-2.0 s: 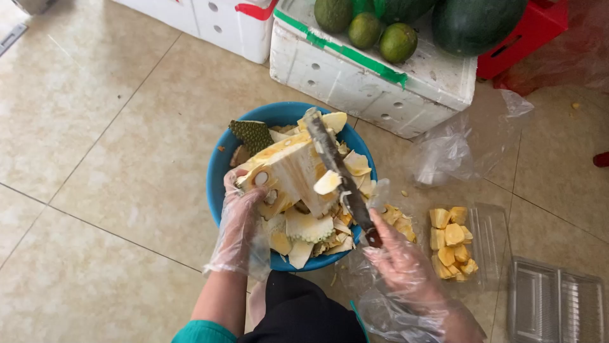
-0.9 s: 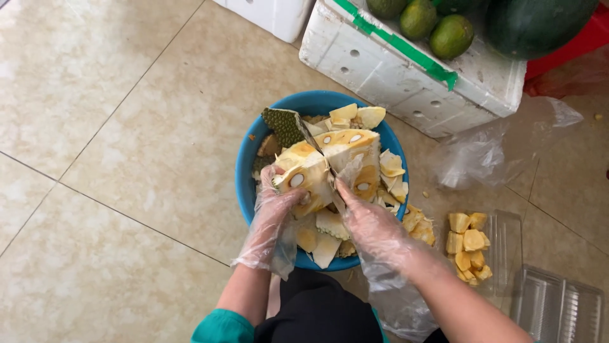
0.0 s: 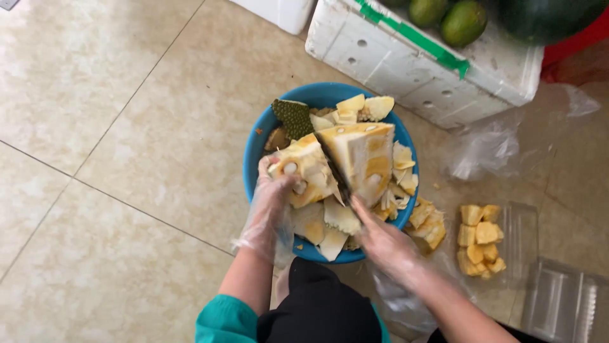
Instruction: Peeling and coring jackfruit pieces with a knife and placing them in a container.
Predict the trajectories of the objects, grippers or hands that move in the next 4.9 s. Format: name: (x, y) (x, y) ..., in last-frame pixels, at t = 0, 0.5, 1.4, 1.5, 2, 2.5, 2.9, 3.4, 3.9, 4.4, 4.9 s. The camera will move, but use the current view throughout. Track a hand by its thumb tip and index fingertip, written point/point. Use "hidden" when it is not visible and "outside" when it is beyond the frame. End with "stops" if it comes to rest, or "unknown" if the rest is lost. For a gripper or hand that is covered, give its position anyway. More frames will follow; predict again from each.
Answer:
large knife: (337, 174) (352, 186) (345, 202) (328, 210) (325, 202) (306, 195) (321, 187) (328, 173) (310, 164) (301, 158) (299, 164)
jackfruit chunk: (304, 172) (291, 173) (301, 193) (302, 188) (300, 186) (301, 179) (307, 167) (305, 156) (316, 157) (312, 157) (306, 168)
left hand: (300, 180)/(281, 160) (279, 183)/(268, 159) (287, 203)/(280, 179) (287, 201)/(283, 179) (292, 194)/(275, 172) (294, 187)/(279, 171) (308, 165)/(287, 165) (312, 155)/(294, 152) (316, 156)/(300, 144) (310, 150)/(298, 139) (311, 160)/(293, 157)
right hand: (367, 241)/(354, 199) (374, 239)/(371, 201) (366, 273)/(370, 230) (349, 270)/(355, 230) (353, 261)/(355, 232) (337, 249)/(330, 222) (339, 238)/(329, 196) (345, 238)/(347, 192) (334, 236)/(330, 197) (320, 217)/(314, 176) (324, 221)/(310, 175)

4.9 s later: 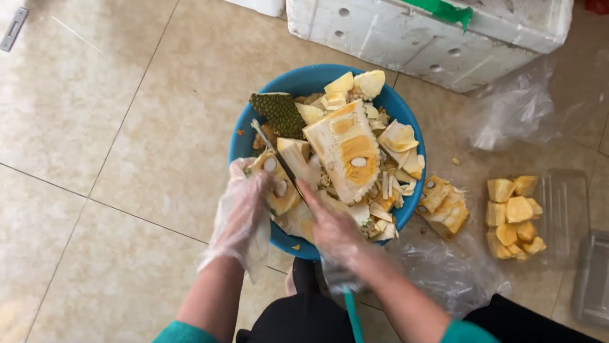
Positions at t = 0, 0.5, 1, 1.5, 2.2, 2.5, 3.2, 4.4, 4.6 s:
large knife: (285, 168) (332, 224) (336, 189) (345, 203) (326, 190) (309, 193) (286, 177) (301, 190) (329, 172)
jackfruit chunk: (276, 181) (285, 185) (256, 165) (284, 184) (273, 180) (273, 177) (275, 185) (275, 196) (275, 197)
left hand: (276, 174)/(264, 168) (299, 221)/(279, 203) (301, 192)/(270, 169) (265, 170)/(265, 176) (267, 196)/(235, 165) (269, 192)/(246, 164) (278, 198)/(253, 168) (291, 197)/(262, 171) (267, 209)/(246, 179)
right hand: (319, 225)/(297, 179) (357, 283)/(356, 248) (350, 257)/(358, 202) (371, 264)/(361, 215) (354, 248)/(352, 224) (342, 255)/(337, 224) (328, 239)/(312, 207) (344, 236)/(313, 188) (357, 232)/(351, 179)

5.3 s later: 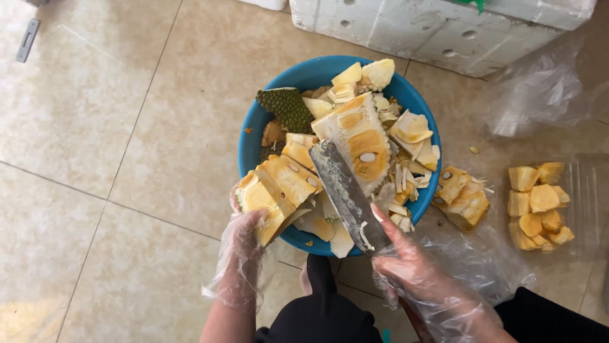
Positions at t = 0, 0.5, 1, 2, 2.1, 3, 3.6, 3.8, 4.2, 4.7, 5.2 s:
large knife: (349, 198) (354, 194) (344, 196) (361, 181) (362, 192) (359, 208) (353, 219) (353, 220) (380, 205) (421, 169) (430, 172)
jackfruit chunk: (276, 195) (283, 191) (282, 193) (286, 192) (276, 207) (223, 221) (239, 218) (242, 212) (278, 210) (287, 207) (306, 203)
large jackfruit wedge: (355, 142) (355, 142) (355, 142) (355, 142) (355, 142) (355, 142) (355, 142) (355, 142) (355, 142) (364, 120) (365, 102)
left hand: (265, 210)/(247, 180) (271, 206)/(260, 173) (271, 199)/(240, 181) (301, 191)/(274, 184) (251, 192)/(247, 186) (198, 251)/(221, 212) (221, 243)/(235, 209) (226, 238)/(243, 205) (261, 232)/(280, 204) (271, 224)/(294, 189) (299, 219)/(298, 191)
right hand: (373, 264)/(373, 203) (379, 265)/(375, 214) (367, 258)/(359, 208) (393, 252)/(383, 203) (394, 254)/(379, 206) (384, 271)/(375, 222) (375, 283)/(345, 243) (388, 287)/(353, 248) (414, 242)/(395, 224) (486, 225)/(456, 212) (480, 239)/(454, 206)

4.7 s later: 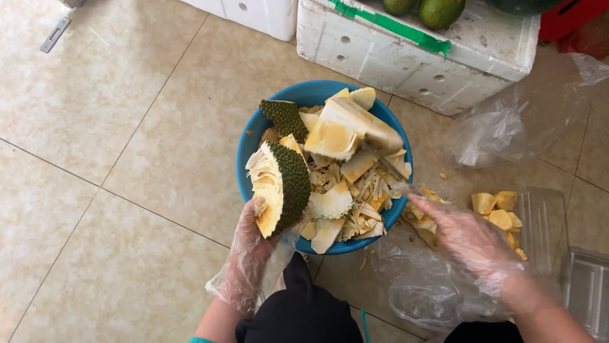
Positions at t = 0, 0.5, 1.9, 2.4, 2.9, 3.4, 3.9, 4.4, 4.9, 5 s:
large knife: (392, 171) (400, 178) (327, 175) (327, 183) (364, 199) (367, 209) (367, 193) (350, 192) (326, 168) (317, 151)
jackfruit chunk: (279, 188) (295, 190) (318, 182) (324, 198) (327, 181) (331, 185) (334, 182) (323, 185) stops
large jackfruit wedge: (348, 129) (350, 116) stops
left hand: (264, 198)/(286, 177) (287, 201)/(288, 182) (313, 189)/(309, 168) (327, 217)/(290, 169) (332, 196)/(302, 157) (342, 195)/(316, 141) (341, 192)/(326, 158) (321, 197)/(309, 161) (340, 181)/(341, 165) (331, 187)/(326, 163)
right hand: (441, 219)/(419, 209) (438, 235)/(419, 207) (353, 237)/(344, 196) (375, 245)/(352, 219) (388, 256)/(377, 220) (383, 256)/(383, 220) (397, 247)/(388, 211) (392, 259)/(384, 231) (368, 219)/(349, 198) (360, 210)/(341, 183)

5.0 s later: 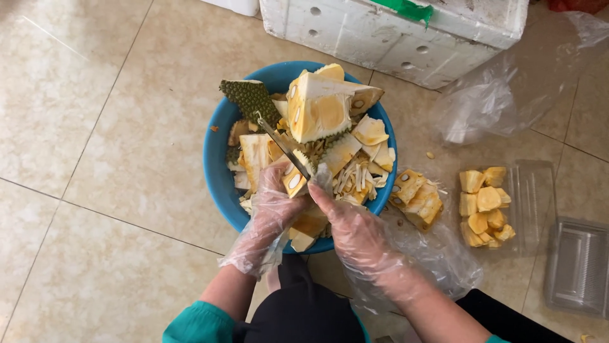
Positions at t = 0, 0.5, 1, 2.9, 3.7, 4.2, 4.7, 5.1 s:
large knife: (287, 153) (288, 159) (318, 194) (299, 187) (315, 190) (306, 216) (296, 191) (332, 222)
jackfruit chunk: (301, 185) (298, 193) (303, 198) (307, 206) (314, 211) (300, 216) (307, 215) (311, 217)
green jackfruit rind piece: hidden hidden hidden (318, 194) (332, 193) (314, 209) (318, 206) (319, 203)
left hand: (309, 189)/(302, 162) (297, 206)/(286, 172) (304, 209)/(287, 172) (323, 216)/(305, 189) (322, 237)/(306, 192) (302, 226)/(287, 184) (316, 216)/(305, 197) (316, 210)/(303, 193)
right hand: (341, 214)/(316, 189) (339, 222)/(315, 195) (356, 228)/(349, 229) (349, 241)/(341, 237) (338, 236)/(340, 235) (341, 247)/(339, 260) (378, 243)/(350, 236) (347, 240)/(346, 226)

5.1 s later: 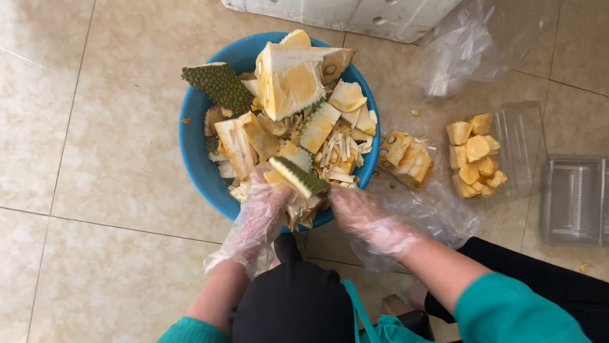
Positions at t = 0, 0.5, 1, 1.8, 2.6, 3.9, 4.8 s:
large knife: (322, 194) (300, 170) (311, 177) (329, 187) (319, 192) (338, 162) (350, 162)
jackfruit chunk: (295, 192) (289, 196) (291, 194) (297, 182) (307, 186) (308, 174) (287, 161)
green jackfruit rind piece: (301, 177) (315, 152) (310, 158) (334, 176) (329, 175) (346, 154) (317, 144)
left hand: (297, 186)/(284, 170) (275, 206)/(273, 178) (290, 188)/(286, 175) (302, 204)/(280, 153) (322, 198)/(306, 158) (312, 192)/(291, 157) (273, 152)/(279, 145)
right hand: (338, 211)/(336, 197) (327, 200)/(340, 201) (344, 207)/(343, 209) (390, 234)/(367, 227) (360, 221)/(352, 224) (388, 199)/(375, 173) (398, 190)/(365, 172)

